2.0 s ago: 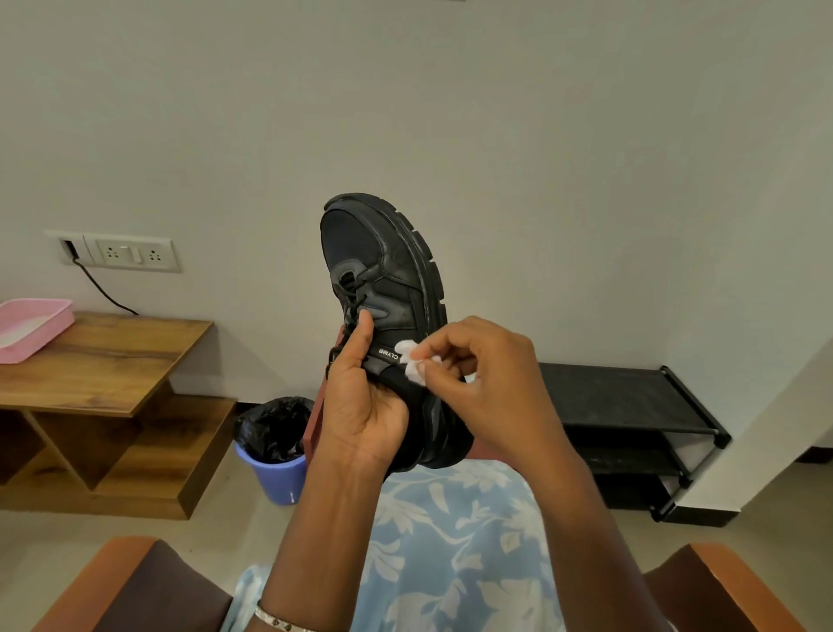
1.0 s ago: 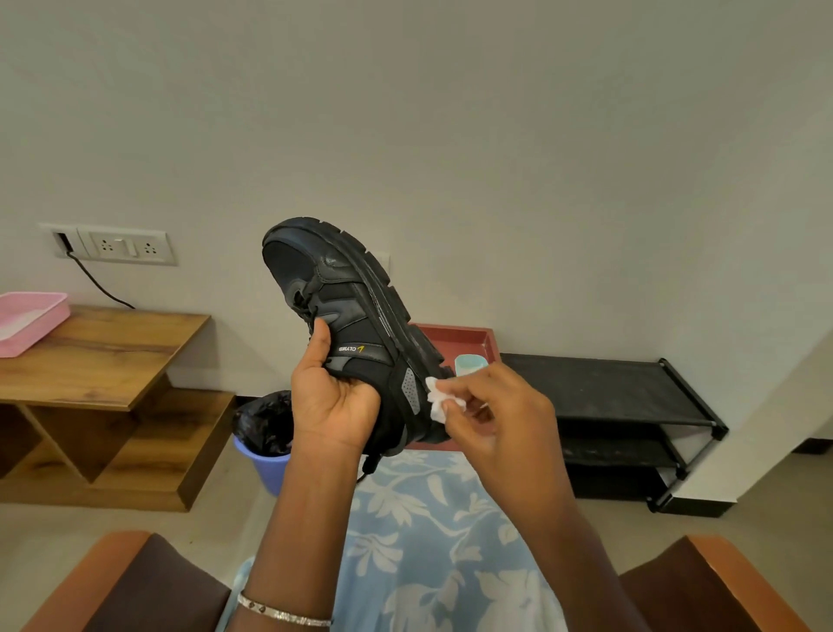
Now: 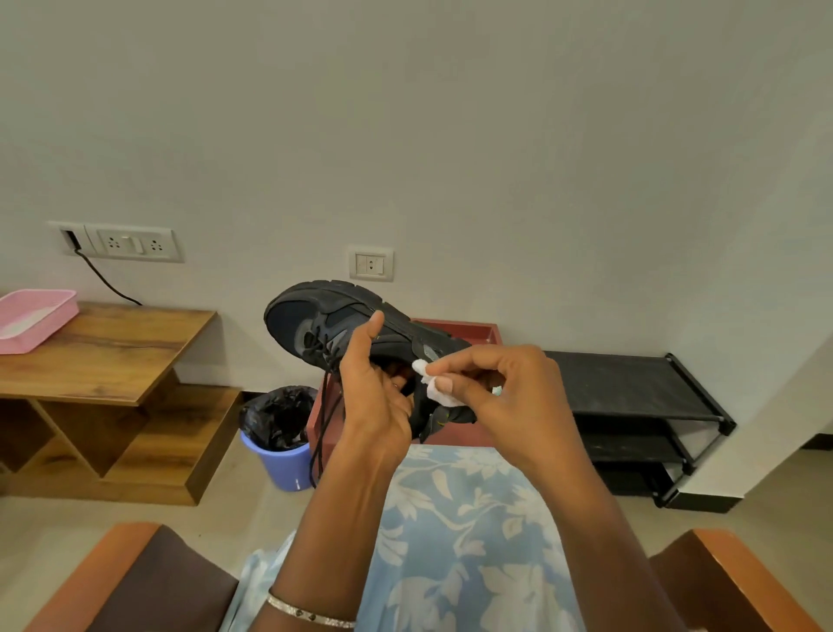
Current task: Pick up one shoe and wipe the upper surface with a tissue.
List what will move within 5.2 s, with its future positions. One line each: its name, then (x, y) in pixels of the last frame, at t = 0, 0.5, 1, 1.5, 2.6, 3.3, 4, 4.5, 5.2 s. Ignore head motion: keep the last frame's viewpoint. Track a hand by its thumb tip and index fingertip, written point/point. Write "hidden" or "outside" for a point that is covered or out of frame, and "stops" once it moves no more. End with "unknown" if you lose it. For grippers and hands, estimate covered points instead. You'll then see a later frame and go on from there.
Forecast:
black sneaker: (358, 335) (367, 328) (369, 332) (362, 330) (355, 331) (345, 332) (349, 342) (347, 339) (331, 351)
crumpled white tissue: (436, 384) (429, 404) (461, 410) (457, 396) (447, 371) (448, 408) (447, 400) (419, 375) (384, 419)
left hand: (391, 317)/(417, 330) (407, 319)/(444, 335) (423, 330)/(431, 335) (425, 333)/(424, 339) (419, 353)/(414, 347) (405, 343)/(404, 342) (409, 331)/(416, 342) (407, 338)/(410, 346) (388, 339)/(386, 347)
right hand: (440, 373)/(431, 360) (433, 398)/(424, 380) (459, 387)/(451, 376) (460, 379)/(449, 375) (455, 373)/(447, 365) (448, 396)/(443, 390) (452, 390)/(444, 379) (423, 369)/(413, 358) (400, 412)/(391, 399)

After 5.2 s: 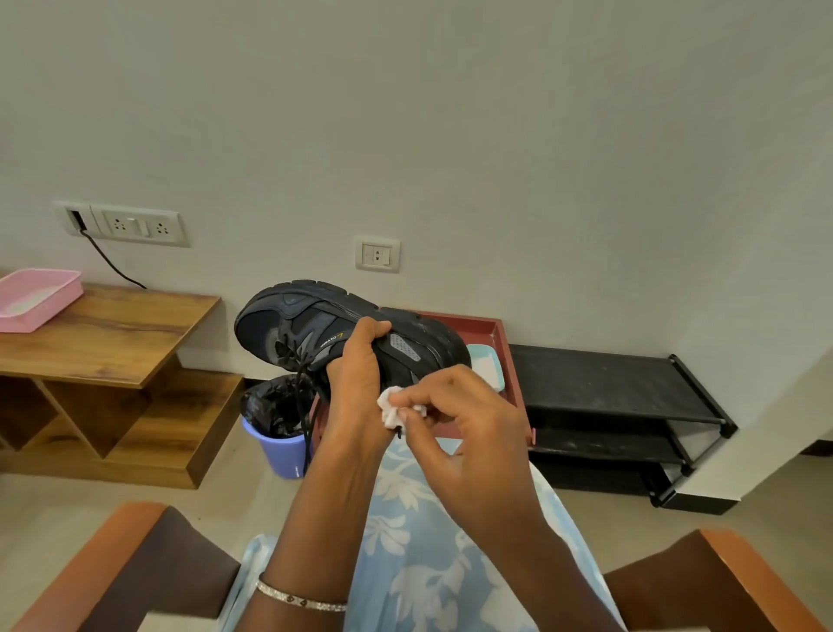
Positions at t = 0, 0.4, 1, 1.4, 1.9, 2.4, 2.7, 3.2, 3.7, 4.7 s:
black sneaker: (341, 339) (336, 342) (342, 341) (352, 340) (350, 363) (340, 355) (342, 343) (337, 350) (341, 348) (372, 355)
crumpled white tissue: (394, 408) (413, 395) (448, 394) (449, 342) (449, 347) (428, 346) (405, 352) (408, 387) (413, 343) (446, 324)
left hand: (398, 328)/(396, 336) (396, 324)/(394, 330) (405, 331)/(403, 336) (414, 330)/(411, 333) (401, 312)/(435, 324) (384, 303)/(426, 336) (373, 308)/(437, 341) (375, 290)/(409, 309) (382, 280)/(430, 323) (414, 299)/(470, 317)
right hand: (410, 401)/(402, 389) (424, 396)/(418, 380) (459, 389)/(450, 379) (469, 347)/(452, 340) (460, 349)/(448, 325) (431, 344)/(420, 332) (411, 331)/(400, 327) (418, 365)/(417, 348) (420, 357)/(423, 335) (461, 321)/(457, 312)

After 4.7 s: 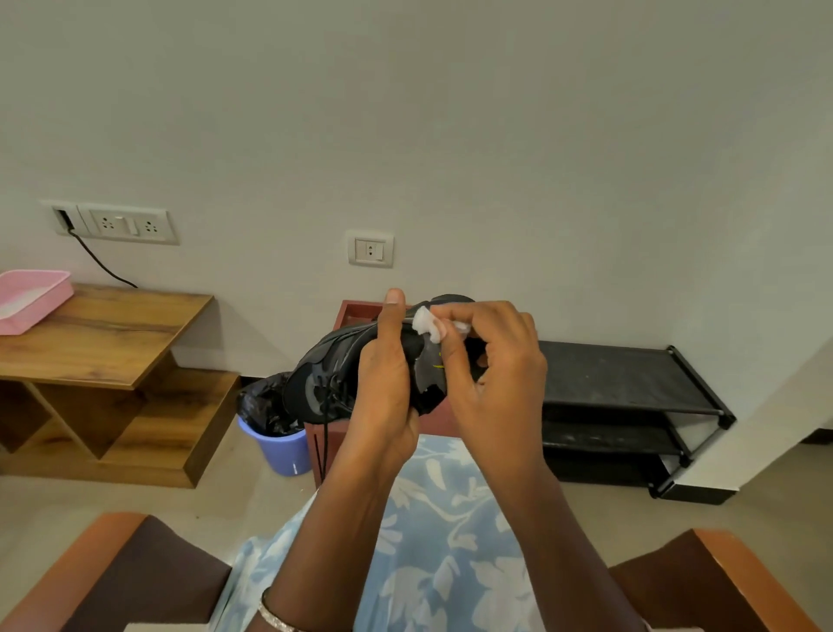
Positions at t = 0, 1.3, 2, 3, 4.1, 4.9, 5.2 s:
black sneaker: (354, 357) (380, 349) (370, 340) (331, 352) (396, 329) (410, 337) (405, 332)
crumpled white tissue: (431, 323) (456, 361) (449, 361) (409, 355) (425, 353) (437, 321) (445, 350)
left hand: (398, 298)/(455, 316) (374, 292)/(413, 308) (346, 287)/(401, 305) (350, 283)/(433, 325) (389, 281)/(453, 317) (370, 283)/(448, 290) (353, 282)/(437, 294)
right hand: (446, 320)/(442, 311) (472, 368)/(463, 356) (457, 374)/(456, 361) (426, 373)/(421, 357) (431, 368)/(428, 345) (448, 329)/(452, 321) (447, 361)/(449, 346)

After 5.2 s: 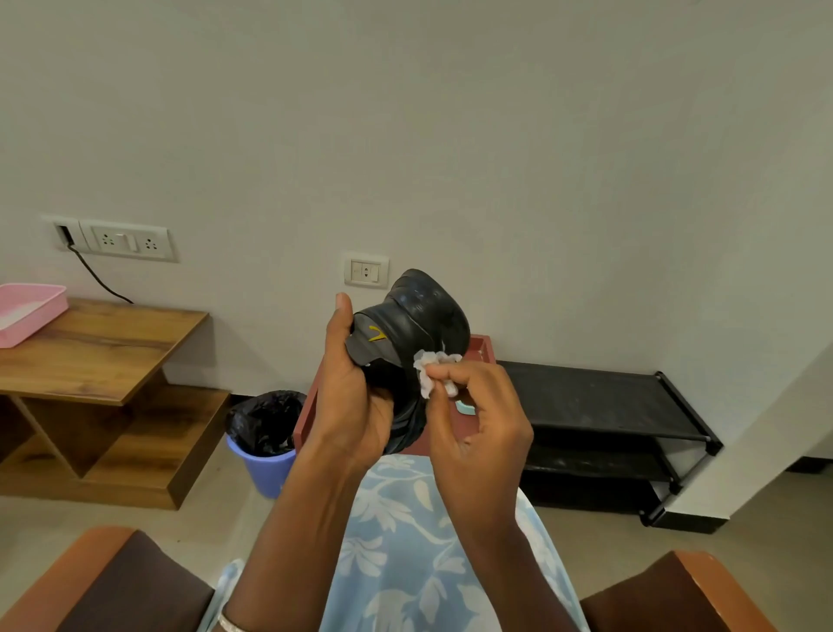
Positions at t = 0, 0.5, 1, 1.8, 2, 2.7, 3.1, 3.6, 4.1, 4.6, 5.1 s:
black sneaker: (397, 352) (404, 356) (404, 355) (378, 352) (370, 352) (403, 362) (413, 368) (402, 375) (396, 377) (382, 368) (384, 360)
crumpled white tissue: (435, 370) (448, 362) (464, 355) (467, 335) (461, 350) (457, 356) (472, 358) (441, 383) (439, 358) (407, 326) (413, 351)
left hand: (349, 303)/(427, 316) (362, 307)/(430, 315) (393, 302)/(427, 317) (420, 305)/(452, 328) (404, 299)/(433, 324) (387, 298)/(434, 323) (361, 304)/(436, 320) (330, 305)/(399, 307) (312, 311)/(377, 308) (314, 306)/(394, 302) (309, 303)/(388, 299)
right hand: (436, 380)/(439, 366) (449, 369)/(449, 359) (461, 358)/(470, 349) (464, 340)/(461, 333) (459, 361)/(459, 358) (459, 360)/(456, 361) (479, 360)/(481, 358) (457, 384)/(449, 376) (449, 374)/(447, 360) (433, 344)/(428, 324) (426, 368)/(424, 339)

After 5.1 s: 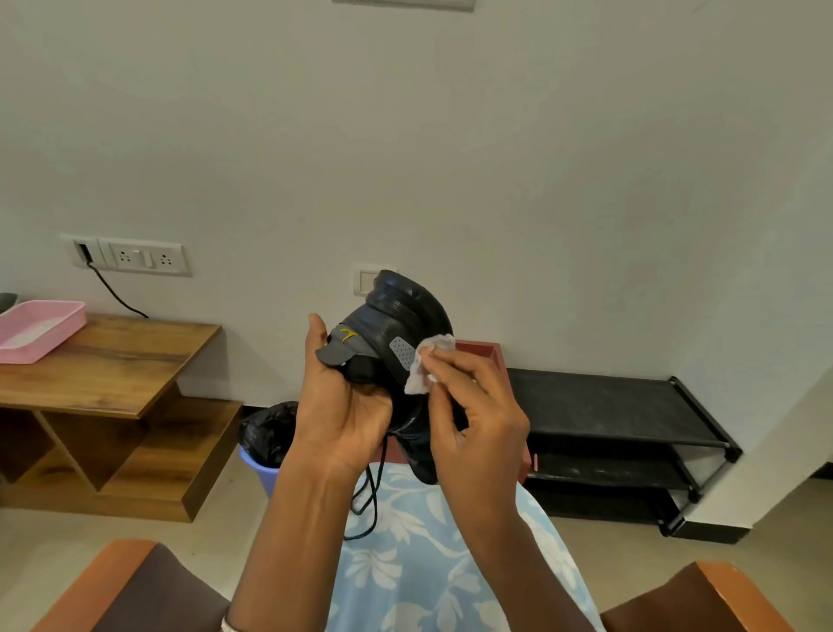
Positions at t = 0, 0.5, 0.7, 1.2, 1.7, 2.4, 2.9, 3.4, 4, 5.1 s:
black sneaker: (397, 371) (401, 384) (398, 370) (395, 387) (401, 379) (398, 384) (411, 396) (413, 388) (415, 387) (439, 400)
crumpled white tissue: (426, 362) (431, 382) (385, 383) (414, 393) (394, 416) (416, 410) (443, 378) (435, 358) (432, 351) (451, 325)
left hand: (323, 317)/(400, 311) (321, 320)/(399, 317) (323, 312)/(408, 316) (370, 330)/(378, 306) (339, 316)/(380, 303) (334, 316)/(358, 306) (341, 319)/(374, 305) (344, 319)/(374, 304) (344, 322)/(379, 305) (376, 328)/(410, 316)
right hand: (439, 379)/(436, 350) (437, 391)/(436, 365) (413, 396)/(404, 371) (414, 402)/(420, 386) (405, 416)/(398, 405) (435, 420)/(428, 391) (448, 383)/(443, 372) (435, 365)/(439, 365) (441, 365)/(440, 364) (462, 332)/(460, 330)

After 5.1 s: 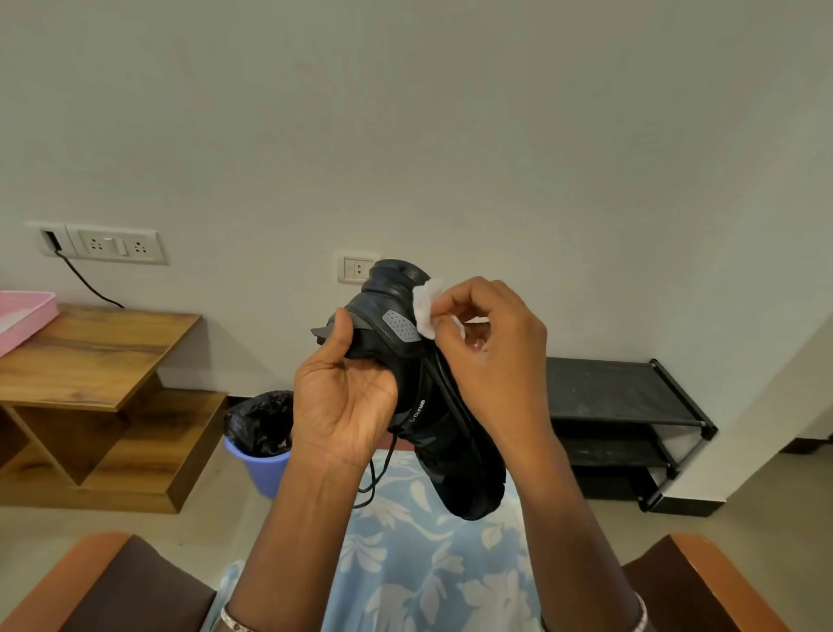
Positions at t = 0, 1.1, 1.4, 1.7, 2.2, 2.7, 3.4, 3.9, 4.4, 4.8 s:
black sneaker: (420, 384) (391, 376) (402, 378) (395, 379) (399, 378) (388, 371) (374, 362) (386, 371) (399, 379) (394, 380)
crumpled white tissue: (431, 308) (436, 391) (431, 390) (403, 346) (424, 374) (431, 393) (414, 371) (408, 350) (394, 315) (441, 390)
left hand: (354, 313)/(390, 300) (318, 313)/(350, 296) (331, 314)/(361, 296) (324, 314)/(361, 297) (331, 314)/(365, 299) (313, 310)/(345, 290) (293, 310)/(321, 287) (309, 314)/(345, 289) (335, 314)/(372, 302) (317, 318)/(347, 296)
right hand: (442, 315)/(439, 313) (427, 397)/(432, 383) (431, 386)/(425, 372) (416, 358)/(409, 338) (428, 365)/(425, 354) (432, 385)/(425, 379) (417, 369)/(416, 368) (419, 363)/(413, 360) (412, 319)/(409, 312) (444, 385)/(435, 384)

